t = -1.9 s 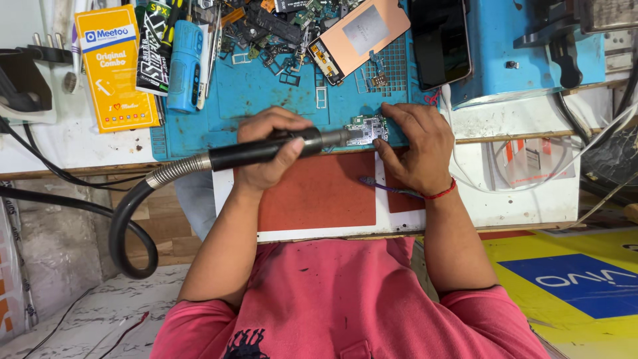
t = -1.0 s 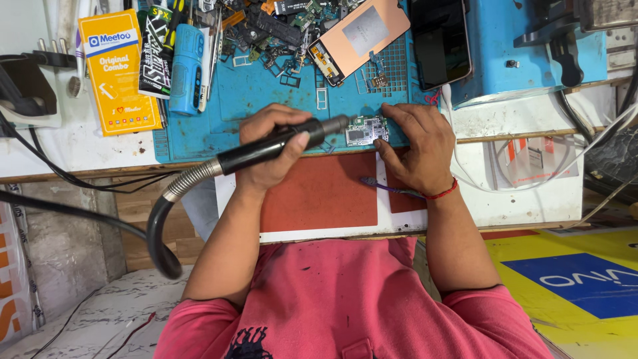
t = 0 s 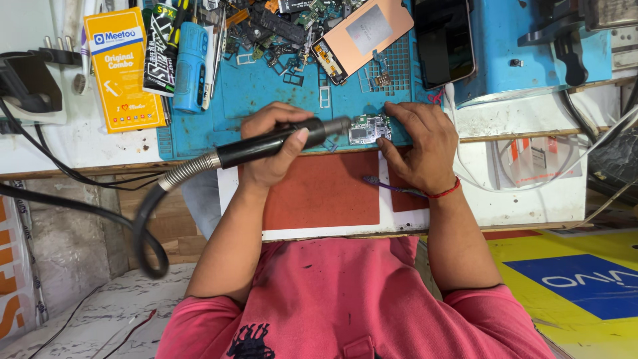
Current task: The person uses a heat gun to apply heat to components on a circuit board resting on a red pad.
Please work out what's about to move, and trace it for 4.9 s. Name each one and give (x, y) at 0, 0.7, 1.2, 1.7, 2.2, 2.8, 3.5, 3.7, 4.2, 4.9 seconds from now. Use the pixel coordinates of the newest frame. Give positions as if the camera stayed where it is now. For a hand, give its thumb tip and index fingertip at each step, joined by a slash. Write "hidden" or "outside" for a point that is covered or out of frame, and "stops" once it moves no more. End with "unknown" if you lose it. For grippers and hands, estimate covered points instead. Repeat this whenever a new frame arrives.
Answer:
left hand: (307, 138)/(305, 125) (313, 143)/(311, 126) (309, 141)/(307, 123) (310, 142)/(307, 126) (302, 139)/(305, 127) (295, 134)/(298, 123) (294, 130)/(296, 120) (300, 136)/(301, 127) stops

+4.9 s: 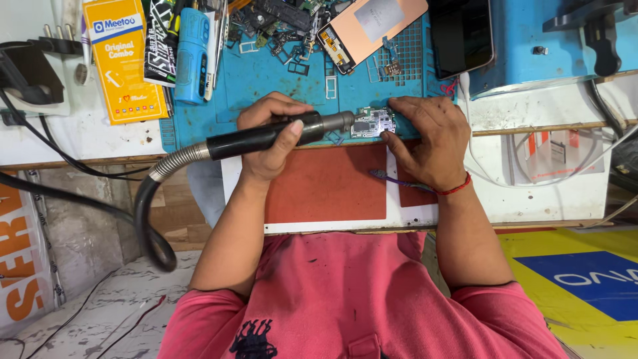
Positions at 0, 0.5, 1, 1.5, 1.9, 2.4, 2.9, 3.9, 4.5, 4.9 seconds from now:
black heat gun with hose: (275, 135) (275, 130) (281, 136) (284, 140) (280, 129) (283, 134) (284, 133) (283, 134) (286, 139) (288, 142)
left hand: (302, 129)/(303, 118) (301, 120)/(302, 110) (306, 125)/(306, 114) (308, 129)/(307, 116) (308, 124)/(308, 113) (312, 128)/(313, 113) (312, 129)/(310, 112) (312, 133)/(310, 114) stops

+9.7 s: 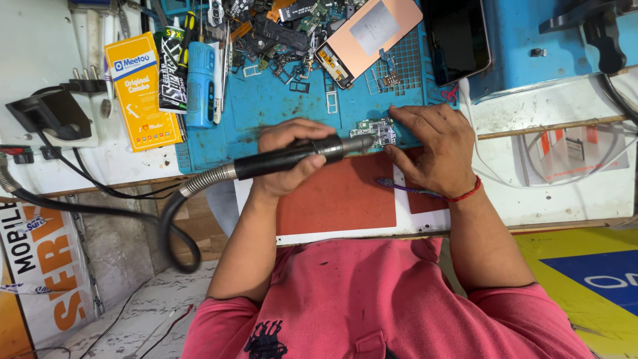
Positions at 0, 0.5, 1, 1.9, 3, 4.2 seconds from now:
black heat gun with hose: (298, 157) (292, 148) (290, 146) (287, 150) (285, 157) (285, 160)
left hand: (320, 152)/(319, 129) (316, 149)/(314, 125) (317, 150)/(316, 127) (311, 147)/(311, 130) (313, 151)/(310, 135) (311, 152)/(308, 137)

